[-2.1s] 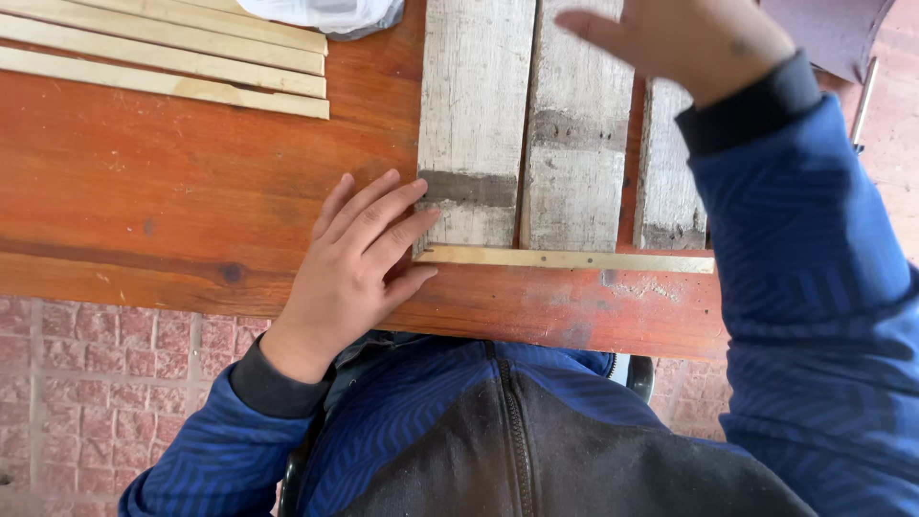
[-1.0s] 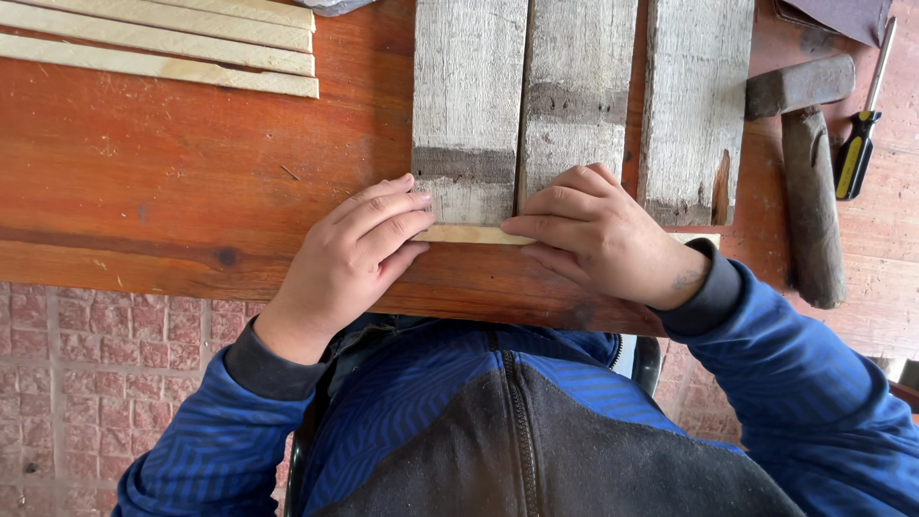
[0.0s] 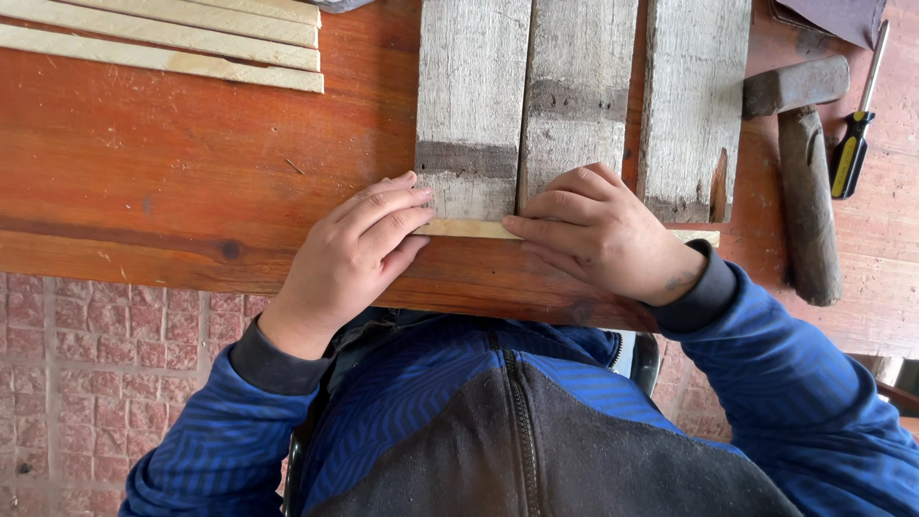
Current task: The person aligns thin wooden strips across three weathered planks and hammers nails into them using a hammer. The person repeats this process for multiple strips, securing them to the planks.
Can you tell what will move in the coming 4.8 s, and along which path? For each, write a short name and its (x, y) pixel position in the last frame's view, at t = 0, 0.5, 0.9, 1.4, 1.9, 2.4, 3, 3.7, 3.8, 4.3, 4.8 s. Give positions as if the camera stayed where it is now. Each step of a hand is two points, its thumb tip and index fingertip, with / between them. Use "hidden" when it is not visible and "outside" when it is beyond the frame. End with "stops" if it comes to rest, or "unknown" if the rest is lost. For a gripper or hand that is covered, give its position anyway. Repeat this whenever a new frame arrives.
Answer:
right hand: (526, 248)/(504, 224) (527, 243)/(506, 222) (513, 245)/(497, 201) (506, 242)/(493, 197) (502, 237)/(492, 199) (502, 239)/(492, 199) (502, 239)/(491, 198) (505, 240)/(494, 201) (504, 242)/(493, 201) (503, 240)/(494, 200) (518, 245)/(509, 203)

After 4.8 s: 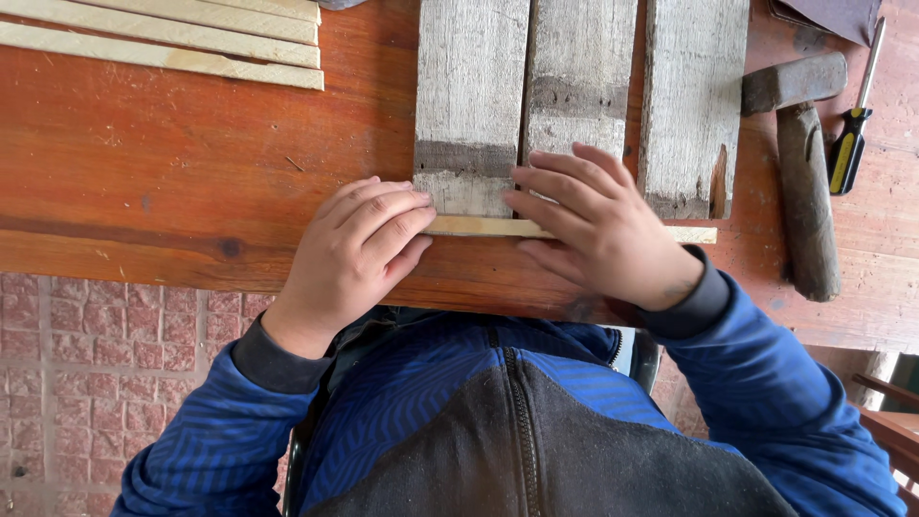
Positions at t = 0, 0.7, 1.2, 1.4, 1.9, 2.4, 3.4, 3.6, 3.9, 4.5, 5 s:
left hand: (423, 227)/(434, 211) (430, 225)/(432, 224) (424, 225)/(413, 229) (424, 224)/(414, 230) (426, 228)/(418, 225) (419, 224)/(419, 225) (423, 226)/(419, 225) (424, 226)/(419, 227) (425, 226)/(419, 224) stops
right hand: (517, 242)/(508, 200) (521, 241)/(510, 226) stops

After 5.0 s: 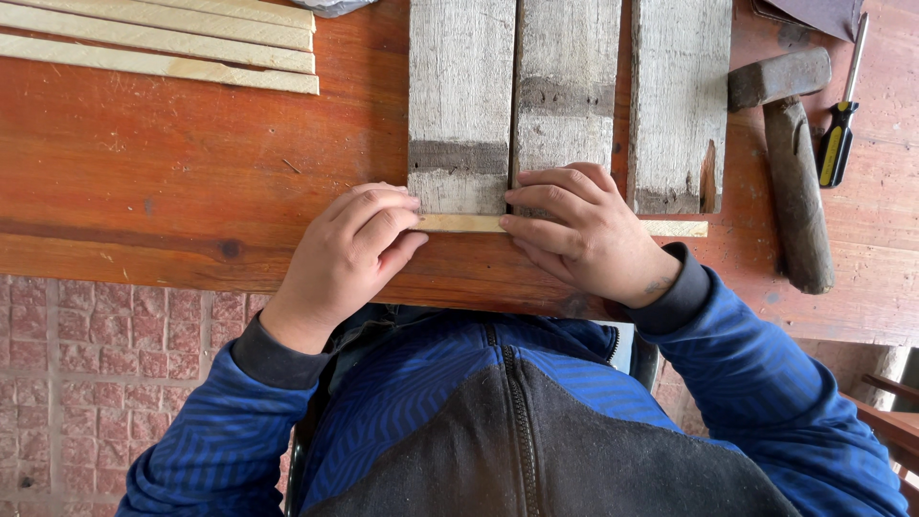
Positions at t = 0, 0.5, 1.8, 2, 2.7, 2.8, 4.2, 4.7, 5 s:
weathered white plank: (461, 95) (461, 94) (460, 95) (460, 95) (459, 94) (459, 94) (462, 75) stops
left hand: (421, 226)/(417, 220) (430, 230)/(435, 186) (430, 235)/(435, 194) unknown
right hand: (514, 233)/(502, 222) (513, 229)/(496, 221) (513, 231)/(496, 223) (513, 231)/(496, 223) (557, 222)/(549, 197) (554, 222)/(548, 199) (536, 217)/(526, 196) stops

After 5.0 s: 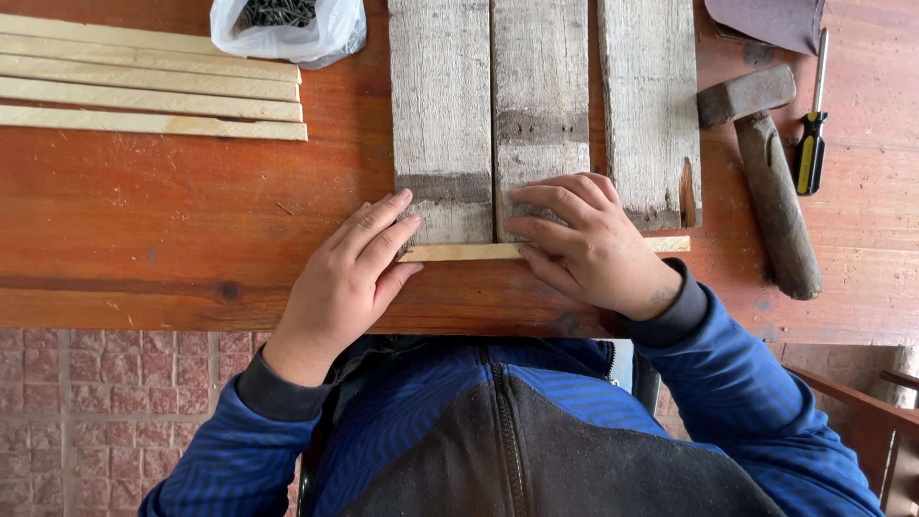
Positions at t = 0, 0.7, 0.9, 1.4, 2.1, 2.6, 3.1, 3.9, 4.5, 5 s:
right hand: (522, 245)/(505, 225) (503, 272)/(477, 254) (480, 285)/(461, 254) (488, 273)/(459, 256) (487, 279)/(459, 257) (488, 282)/(459, 257) (488, 280)/(457, 256) (485, 283)/(460, 255) (483, 277)/(466, 226) (485, 262)/(464, 228)

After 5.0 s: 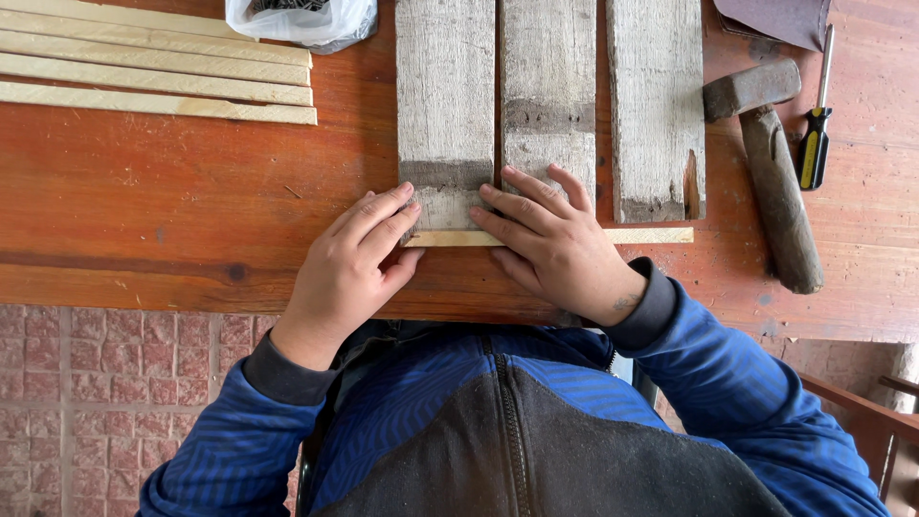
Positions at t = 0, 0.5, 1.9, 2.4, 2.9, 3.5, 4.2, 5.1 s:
thin pale wooden strip: (547, 237) (549, 238) (560, 243) stops
small metal nail: hidden hidden hidden hidden (411, 173) (478, 239) stops
left hand: (418, 245)/(423, 204) (418, 247)/(423, 207) outside outside (411, 184)/(423, 145) (475, 229)/(486, 233) stops
right hand: (491, 247)/(470, 213) (492, 253)/(471, 215) (566, 255)/(554, 224) (578, 257)/(575, 233) (570, 269)/(566, 244) (558, 283)/(554, 261) (563, 283)/(558, 266) (753, 183)/(768, 161)

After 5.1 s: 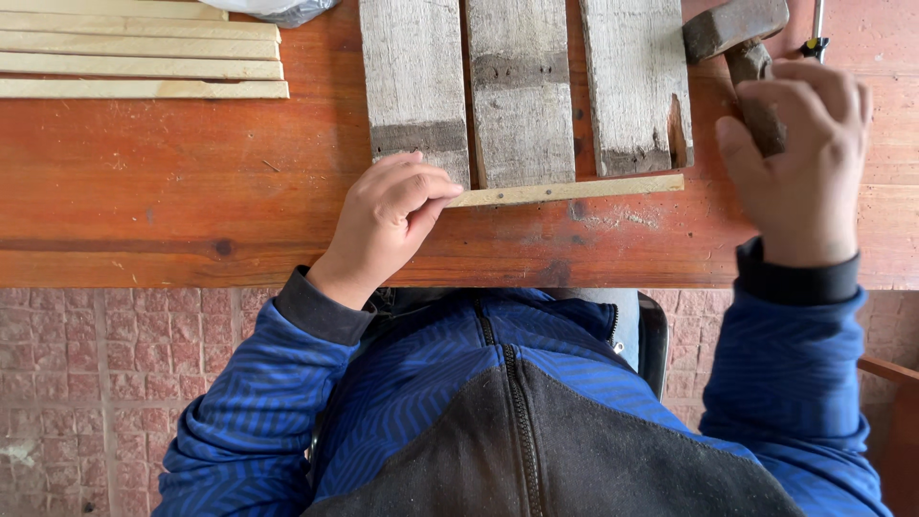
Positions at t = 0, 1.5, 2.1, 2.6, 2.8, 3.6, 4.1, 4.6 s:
thin pale wooden strip: (534, 192) (530, 196) (517, 198) (520, 198) (518, 198) (515, 198) (520, 197) (526, 197)
heavy wooden-handled hammer: (755, 86) (715, 158) (587, 196) (602, 190) (593, 195) (562, 271) stops
small metal nail: (449, 194) (451, 193) (450, 196) (446, 194) (449, 194) (410, 190) (457, 196) (456, 197)
left hand: (447, 188)/(455, 192) (447, 187)/(449, 192) (448, 192)/(449, 195) (444, 189)/(444, 195) (448, 190)/(444, 195) (408, 187)/(405, 191) (457, 196)/(449, 199) (459, 195)/(451, 198)
right hand: (732, 120)/(745, 95) (670, 191)/(676, 199) (562, 236)/(581, 198) (580, 227)/(603, 211) (571, 230)/(578, 197) (563, 290)/(573, 269) (559, 291)/(589, 274) (558, 288)/(580, 269)

